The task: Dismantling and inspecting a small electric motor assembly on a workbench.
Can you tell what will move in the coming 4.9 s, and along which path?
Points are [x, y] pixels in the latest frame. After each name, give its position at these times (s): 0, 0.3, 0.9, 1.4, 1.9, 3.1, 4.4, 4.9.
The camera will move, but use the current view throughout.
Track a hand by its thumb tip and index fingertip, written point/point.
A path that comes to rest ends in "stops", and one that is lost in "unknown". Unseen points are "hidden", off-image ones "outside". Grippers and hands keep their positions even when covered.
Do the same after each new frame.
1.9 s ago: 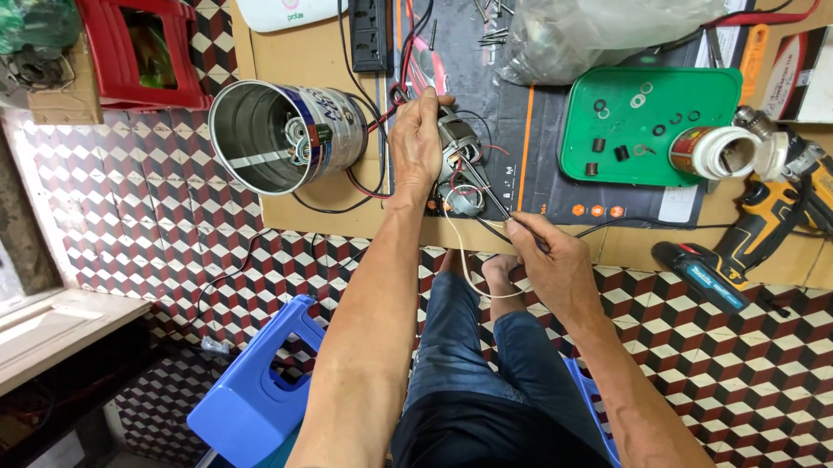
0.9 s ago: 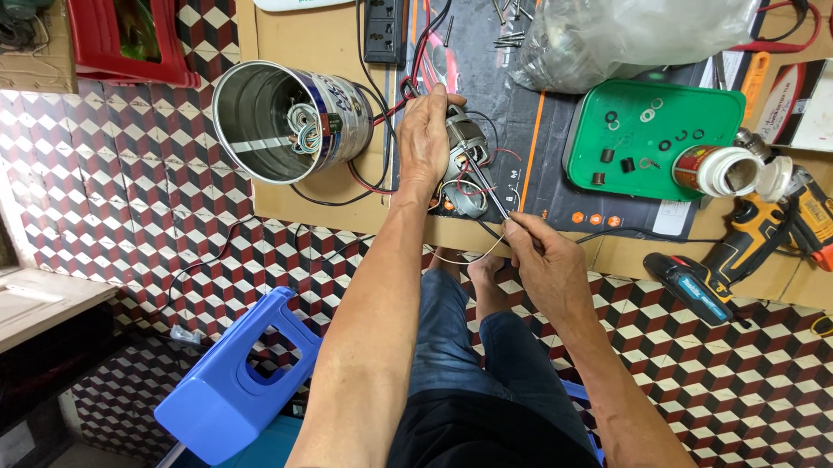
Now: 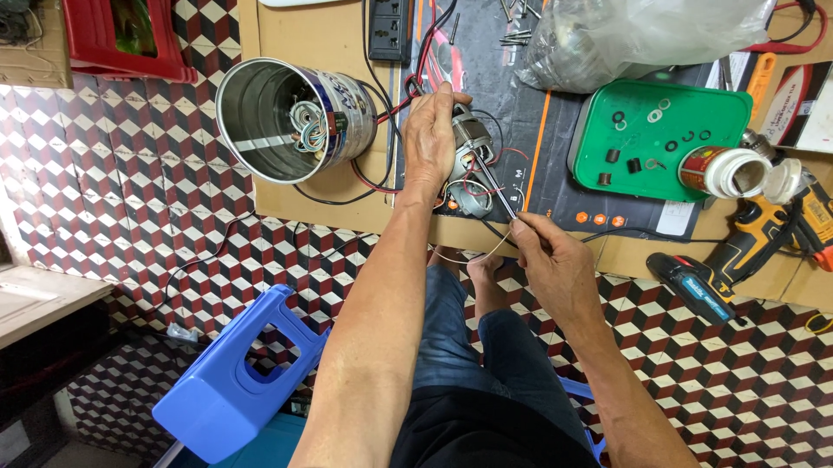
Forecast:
purple-handled screwdriver: [515, 221] [515, 223] [505, 217] [512, 212] [523, 218] [523, 213] [516, 203] [520, 211]
left hand: [443, 86]/[465, 104] [441, 86]/[464, 104] [454, 76]/[464, 105] [446, 88]/[460, 106] [446, 93]/[459, 109] [451, 96]/[457, 109] [447, 100]/[450, 114] [444, 97]/[449, 110]
right hand: [518, 228]/[511, 222] [506, 230]/[519, 215] [499, 232]/[509, 214] [507, 222]/[520, 207] [539, 212]/[524, 233] [520, 220]/[531, 203] [519, 213]/[523, 193] [520, 223]/[529, 202]

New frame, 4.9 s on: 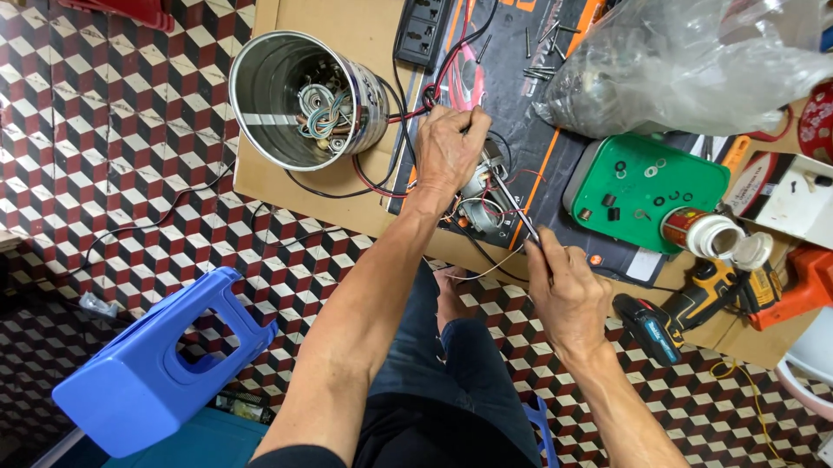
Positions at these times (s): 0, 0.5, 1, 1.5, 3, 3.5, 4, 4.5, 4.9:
purple-handled screwdriver: [535, 235] [532, 240] [531, 240] [531, 234] [534, 234] [527, 227] stops
left hand: [481, 112]/[479, 125] [485, 118]/[479, 130] [483, 113]/[466, 88] [480, 122]/[464, 114] stops
right hand: [533, 246]/[545, 228] [546, 237]/[533, 248] [528, 257]/[537, 235] [532, 251]/[541, 231] [531, 243]/[547, 233] [535, 233]/[531, 266] [537, 229]/[520, 245] [523, 237]/[520, 229] [530, 228]/[514, 238]

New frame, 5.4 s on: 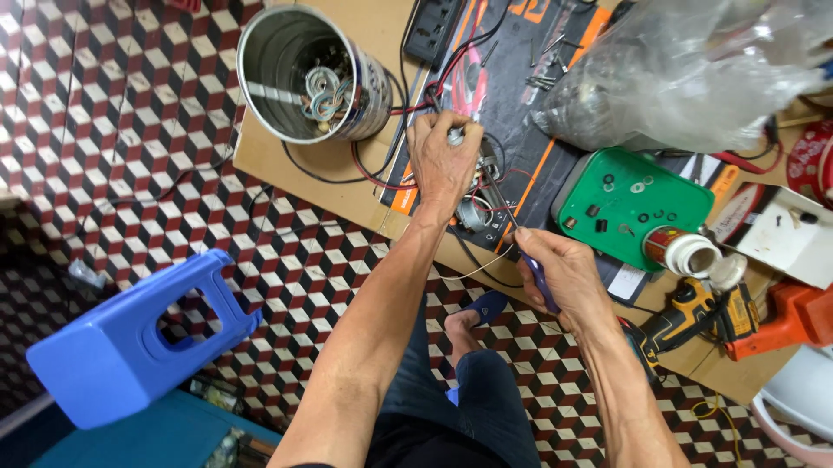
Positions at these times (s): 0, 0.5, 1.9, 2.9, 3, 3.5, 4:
small gray electric motor with wires: [478, 170] [470, 171] [459, 156] stops
purple-handled screwdriver: [518, 234] [515, 279] [529, 136] stops
left hand: [472, 131]/[466, 127] [438, 102]/[440, 112] [448, 78]/[453, 96] [446, 87]/[448, 97] [448, 87]/[447, 97] [452, 85]/[442, 105] [445, 63]/[439, 117]
right hand: [523, 234]/[507, 240] [508, 279]/[493, 299] [428, 164]/[499, 116] [437, 167]/[498, 115] [437, 161]/[498, 113] [436, 165]/[499, 117] [431, 169]/[498, 117]

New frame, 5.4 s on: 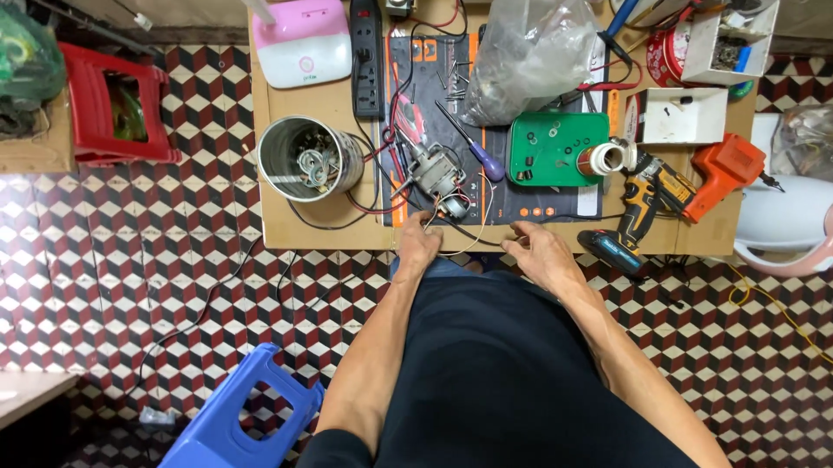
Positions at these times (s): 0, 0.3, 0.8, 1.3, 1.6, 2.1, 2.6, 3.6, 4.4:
left hand: [434, 225]/[424, 210] [433, 219]/[429, 214] [439, 238]/[436, 230] [416, 250]/[421, 240] [463, 254]/[466, 248] [451, 211]/[440, 210] [453, 201]/[449, 184] [487, 189]/[476, 196] [457, 192]/[446, 138]
right hand: [506, 243]/[518, 222] [524, 259]/[532, 238] [497, 235]/[494, 229] [484, 218]/[478, 217] [481, 205]/[476, 190] [465, 187]/[470, 182] [472, 189]/[480, 184] [493, 216]/[483, 207] [486, 186]/[467, 202]

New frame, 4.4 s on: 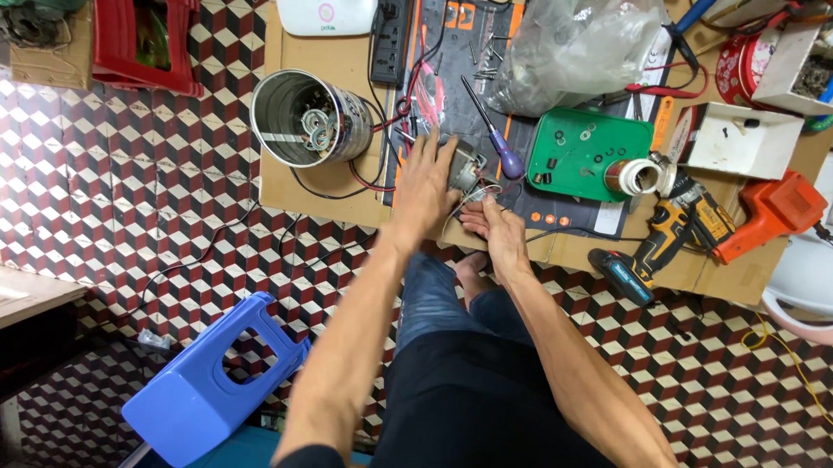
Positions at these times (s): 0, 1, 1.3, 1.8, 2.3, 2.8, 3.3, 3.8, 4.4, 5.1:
small gray electric motor with wires: [458, 169] [467, 148] [470, 143] [464, 122] [458, 142] [460, 149] [452, 147] [449, 146] [441, 149] [442, 144]
left hand: [455, 198]/[452, 136] [449, 175]/[454, 115] [457, 171]/[455, 112] [471, 144]/[440, 109] [456, 134]/[431, 129] [458, 173]/[450, 125] [429, 170]/[453, 115] [428, 167]/[438, 114] [467, 233]/[467, 224] [457, 173]/[439, 172]
right hand: [490, 195]/[468, 208] [502, 177]/[493, 183] [514, 169]/[501, 174] [485, 188]/[486, 189] [532, 142]/[524, 143] [601, 237]/[585, 232] [526, 233]/[526, 219] [477, 182]/[483, 160] [492, 190]/[484, 185] [516, 232]/[515, 225]

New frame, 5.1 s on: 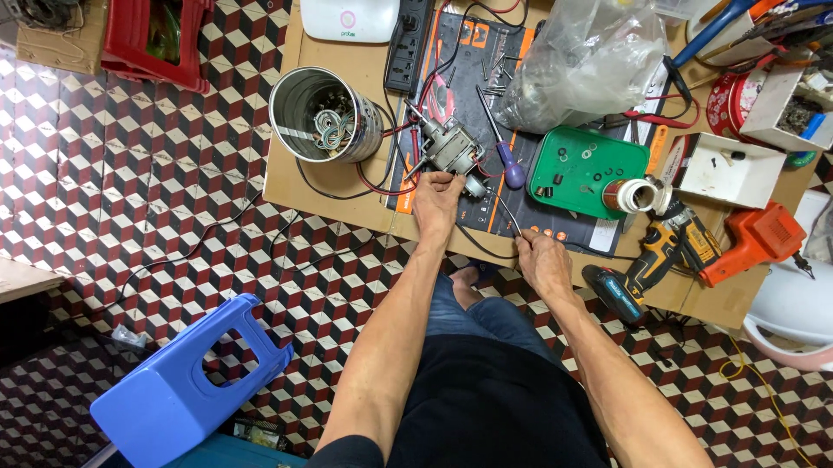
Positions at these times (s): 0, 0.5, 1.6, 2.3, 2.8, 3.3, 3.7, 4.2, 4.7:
small gray electric motor with wires: [453, 151] [454, 155] [453, 149] [453, 152] [445, 154] [442, 138] [444, 138] [443, 131] [443, 129]
left hand: [466, 178]/[448, 178] [452, 178]/[455, 182] [452, 173]/[448, 172] [456, 172]/[453, 177] [450, 175]/[447, 179] [440, 165]/[449, 171] [450, 164]/[449, 172] [439, 158]/[438, 159] [434, 153]/[436, 158]
right hand: [519, 240]/[518, 233] [528, 235]/[530, 229] [529, 239]/[531, 231] [562, 292]/[563, 281] [531, 281]/[533, 270] [465, 172]/[462, 166] [466, 173]/[460, 166] [463, 169]/[463, 162] [457, 166]/[461, 158]

